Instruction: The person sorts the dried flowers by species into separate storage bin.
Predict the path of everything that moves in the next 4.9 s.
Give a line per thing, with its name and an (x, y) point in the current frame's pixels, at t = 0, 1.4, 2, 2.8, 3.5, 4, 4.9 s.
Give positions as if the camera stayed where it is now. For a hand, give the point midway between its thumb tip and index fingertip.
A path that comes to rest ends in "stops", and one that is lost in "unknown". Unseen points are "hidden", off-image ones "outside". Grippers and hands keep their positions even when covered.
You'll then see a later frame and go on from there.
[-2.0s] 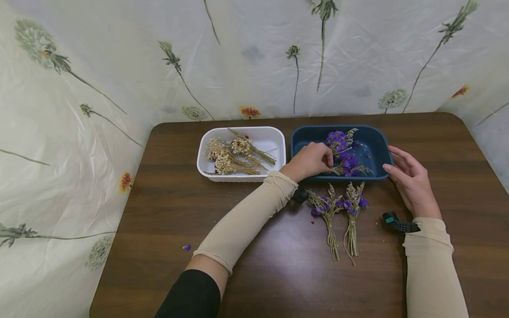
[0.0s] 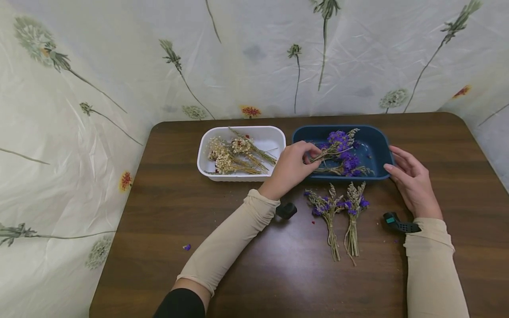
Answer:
purple dried flower bunch: (328, 216) (328, 216) (329, 217) (317, 211) stops
left hand: (328, 158) (334, 220) (335, 226) (319, 213) (319, 210) (317, 211) (315, 212)

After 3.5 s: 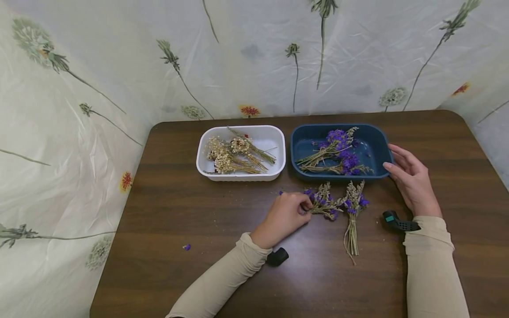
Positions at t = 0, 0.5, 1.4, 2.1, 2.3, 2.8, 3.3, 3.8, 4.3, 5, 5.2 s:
purple dried flower bunch: (317, 209) (316, 210) (314, 209) (317, 208) (319, 208) (318, 197) (323, 180) (322, 168) (322, 155) (326, 143) (327, 142)
left hand: (318, 209) (316, 211) (314, 211) (317, 210) (319, 209) (316, 199) (320, 185) (320, 173) (320, 160) (324, 148) (325, 145)

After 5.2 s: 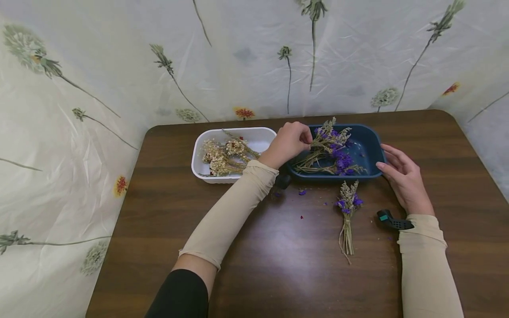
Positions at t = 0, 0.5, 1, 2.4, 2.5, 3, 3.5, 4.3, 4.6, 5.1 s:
left hand: (318, 146) (324, 144) (324, 144) (323, 147) (323, 147) (326, 151) (333, 164) (349, 202) (351, 213) (354, 218)

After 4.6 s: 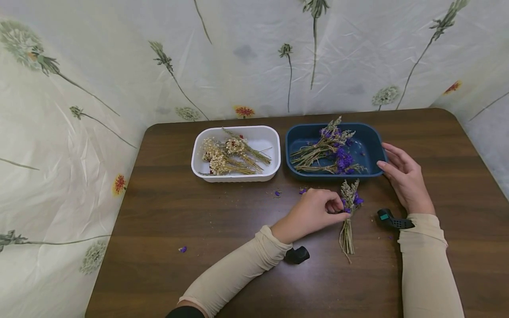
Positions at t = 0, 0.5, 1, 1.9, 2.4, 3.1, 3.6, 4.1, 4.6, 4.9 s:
purple dried flower bunch: (348, 214) (349, 214) (350, 214) (349, 211) (350, 212) (350, 212) (348, 207) (348, 198) (355, 186) (354, 180)
left hand: (352, 212) (355, 217) (354, 219) (347, 215) (347, 213) (345, 211) (344, 207) (344, 199) (348, 189) (349, 183)

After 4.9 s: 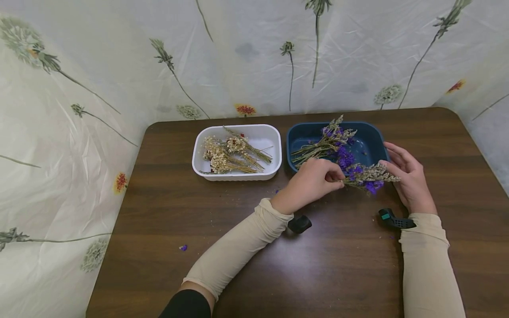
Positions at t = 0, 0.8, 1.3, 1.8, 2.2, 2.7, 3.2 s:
purple dried flower bunch: (355, 179) (346, 156) (342, 152) stops
left hand: (350, 182) (343, 160) (339, 157) stops

